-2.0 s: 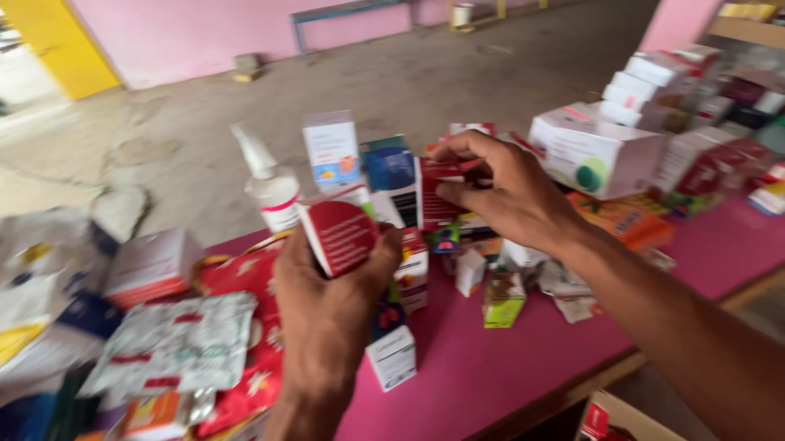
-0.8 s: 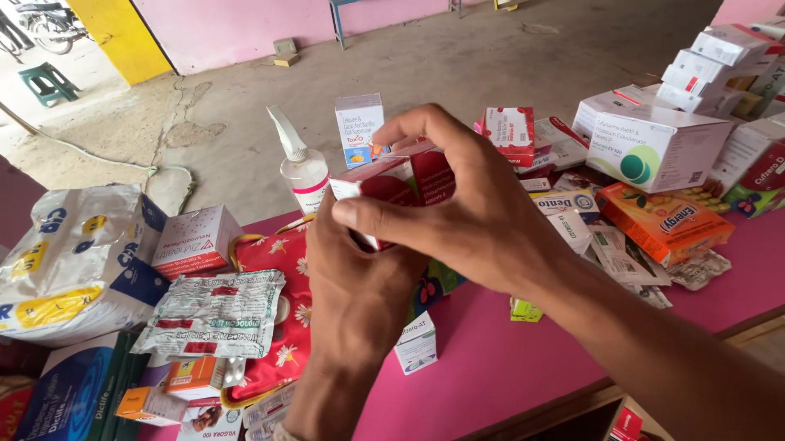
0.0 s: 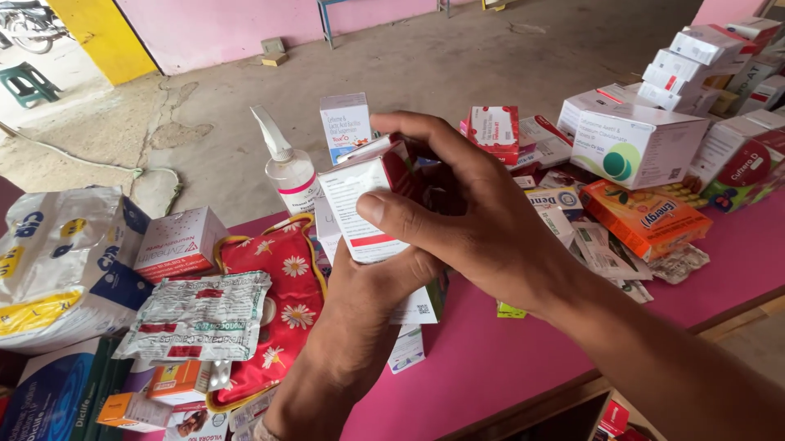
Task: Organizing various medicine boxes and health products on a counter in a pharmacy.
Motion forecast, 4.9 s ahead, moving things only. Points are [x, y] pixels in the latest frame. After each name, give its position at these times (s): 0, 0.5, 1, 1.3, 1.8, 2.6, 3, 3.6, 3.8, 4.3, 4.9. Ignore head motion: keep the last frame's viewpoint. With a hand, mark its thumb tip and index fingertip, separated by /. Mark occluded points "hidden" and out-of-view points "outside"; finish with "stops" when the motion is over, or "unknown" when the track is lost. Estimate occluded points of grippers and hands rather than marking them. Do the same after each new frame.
red and green Cufzero syrup box: [378, 220] [343, 266] outside hidden hidden hidden hidden hidden hidden hidden hidden
red and green Cufzero syrup box: [423, 184] [388, 212] outside hidden hidden hidden hidden hidden hidden hidden hidden
left hand: [443, 242]/[442, 201] [406, 275]/[409, 234] outside unknown
right hand: [371, 207]/[369, 129] [334, 252]/[356, 177] outside unknown

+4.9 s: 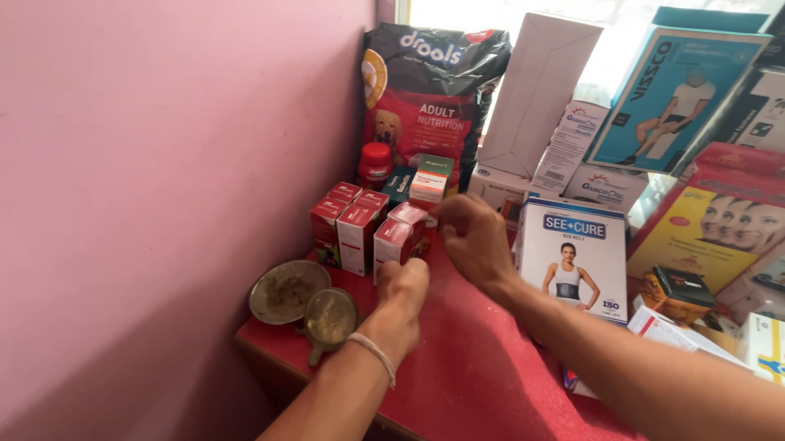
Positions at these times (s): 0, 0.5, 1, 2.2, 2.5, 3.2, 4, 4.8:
red and green Cufzero syrup box: [392, 249] [392, 251] [392, 253] [375, 252] [365, 248] [353, 241] [349, 234] [349, 234]
red and green Cufzero syrup box: [412, 223] [405, 222] [406, 222] [393, 221] [384, 213] [373, 213] stops
block of four red syrup boxes: [348, 225] [348, 225] [348, 225] [347, 221] [336, 207] [326, 206] [327, 209] [318, 206]
left hand: [425, 274]/[399, 270] [420, 275]/[414, 275] [415, 272]/[413, 268] [351, 211]/[328, 196] [342, 209]/[295, 213] [330, 198]/[330, 215] [320, 189]/[312, 211] [282, 300]/[253, 307]
right hand: [447, 226]/[435, 210] [414, 236]/[388, 253] [414, 238]/[391, 252] [394, 222]/[390, 230] [384, 215]/[382, 227] [367, 207]/[370, 223] [402, 236]/[397, 261] [329, 314]/[331, 308]

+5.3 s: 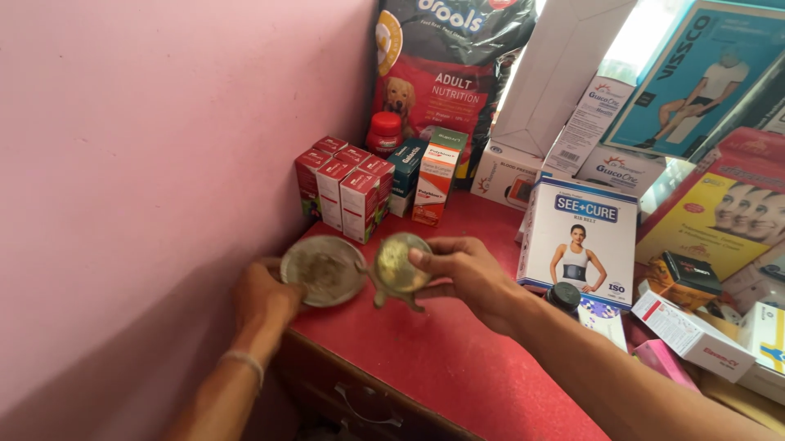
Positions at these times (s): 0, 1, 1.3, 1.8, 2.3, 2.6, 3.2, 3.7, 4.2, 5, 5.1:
round metal plate: [324, 271] [335, 312] [345, 313] [319, 320] [406, 299] [580, 320] outside hidden hidden hidden hidden
brass turtle ornament with glass dome: [401, 265] [338, 280] [340, 279] [308, 288] [376, 268] [541, 274] outside hidden hidden hidden hidden
left hand: [303, 289]/[287, 268] [312, 301]/[308, 270] [318, 301]/[319, 272] [288, 305]/[287, 281] [380, 279]/[366, 261] [581, 264]/[532, 264] outside unknown
right hand: [413, 250]/[401, 256] [343, 280]/[359, 266] [356, 288]/[368, 267] [334, 301]/[346, 282] [400, 306]/[406, 272] [559, 326]/[575, 306] outside unknown

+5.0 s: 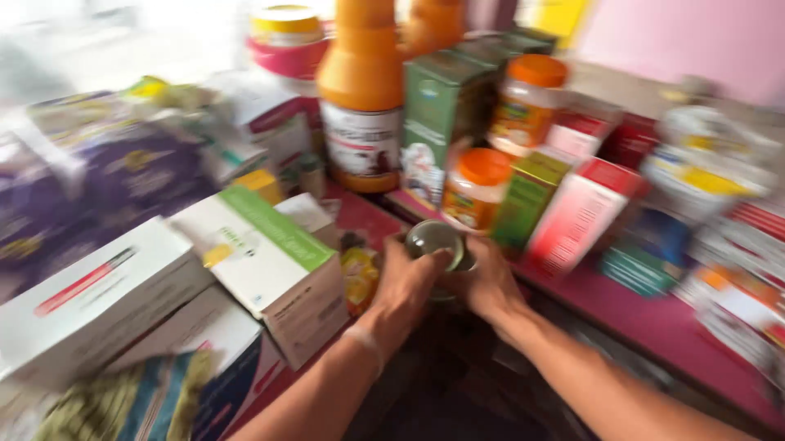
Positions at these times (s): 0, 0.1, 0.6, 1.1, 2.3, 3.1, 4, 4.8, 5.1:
round metal plate: [439, 267] [427, 254] [423, 258] [415, 264] [425, 255] [425, 255] hidden hidden hidden
brass turtle ornament with glass dome: [434, 246] [427, 230] [434, 227] [427, 237] [449, 251] hidden hidden hidden hidden
left hand: [449, 249]/[417, 233] [433, 231]/[410, 222] [429, 240]/[406, 226] [427, 248]/[408, 241] [639, 312]/[616, 347] outside outside outside unknown
right hand: [431, 271]/[429, 242] [422, 257]/[429, 232] [425, 248]/[427, 216] [422, 261]/[423, 225] [620, 409]/[606, 372] outside outside outside unknown

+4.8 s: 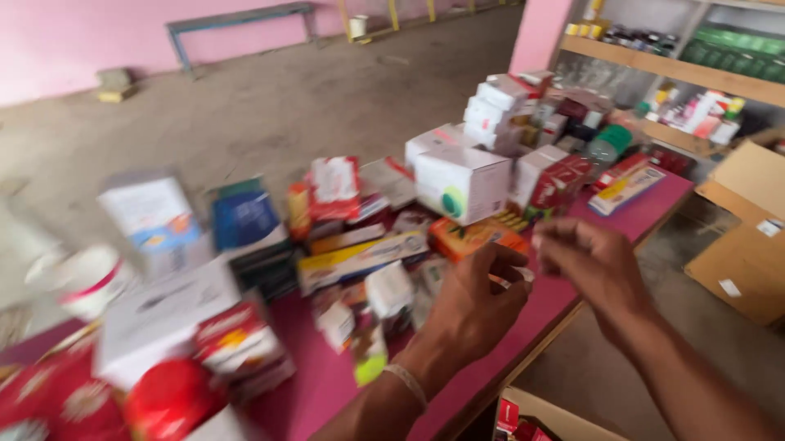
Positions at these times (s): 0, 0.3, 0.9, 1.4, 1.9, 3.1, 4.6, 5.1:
pair of red and green Cufzero boxes: [558, 187] [558, 187] [578, 229] [491, 240] [429, 221] [328, 360] hidden hidden
pair of white Cufzero boxes: [534, 174] [534, 174] [534, 174] [534, 174] [569, 215] [453, 263] hidden hidden
left hand: [527, 285]/[517, 264] [576, 252]/[565, 237] [619, 230]/[561, 198] [544, 210]/[546, 218] [482, 197]/[492, 211] outside/[331, 394] unknown
right hand: [542, 240]/[537, 234] [551, 199]/[617, 159] [608, 184]/[584, 183] [529, 197]/[585, 159] [554, 223]/[590, 195] [474, 289]/[433, 262] unknown

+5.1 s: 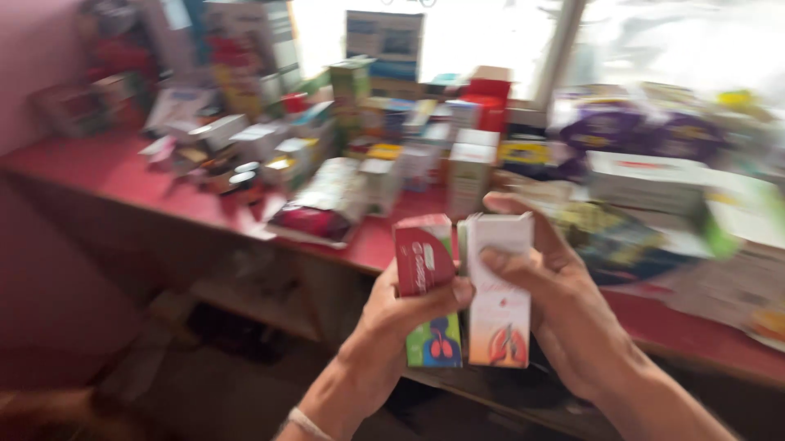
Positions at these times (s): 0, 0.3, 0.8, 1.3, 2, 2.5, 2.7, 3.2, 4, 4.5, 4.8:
pair of red and green Cufzero boxes: [429, 292] [259, 227] [133, 154] [30, 119] [10, 106] [14, 105] [29, 106] [40, 106] [15, 103] [1, 98] outside
pair of white Cufzero boxes: [498, 289] [327, 200] [149, 113] [29, 95] outside outside outside outside stops
left hand: [465, 284]/[468, 252] [268, 204]/[301, 209] [144, 136]/[155, 144] [36, 106]/[54, 106] [17, 100]/[28, 102] [13, 110]/[29, 94] [26, 115]/[41, 100] [33, 120]/[51, 98] [37, 115]/[34, 112] [15, 108]/[9, 105] [3, 109]/outside
right hand: [496, 258]/[489, 204] [370, 165]/[340, 177] [168, 108]/[158, 129] [62, 100]/[73, 106] [25, 99]/[42, 85] [43, 104]/[56, 84] [46, 105]/[53, 82] [15, 86]/[20, 64] outside/[12, 88] outside/[4, 74] outside/[2, 81]

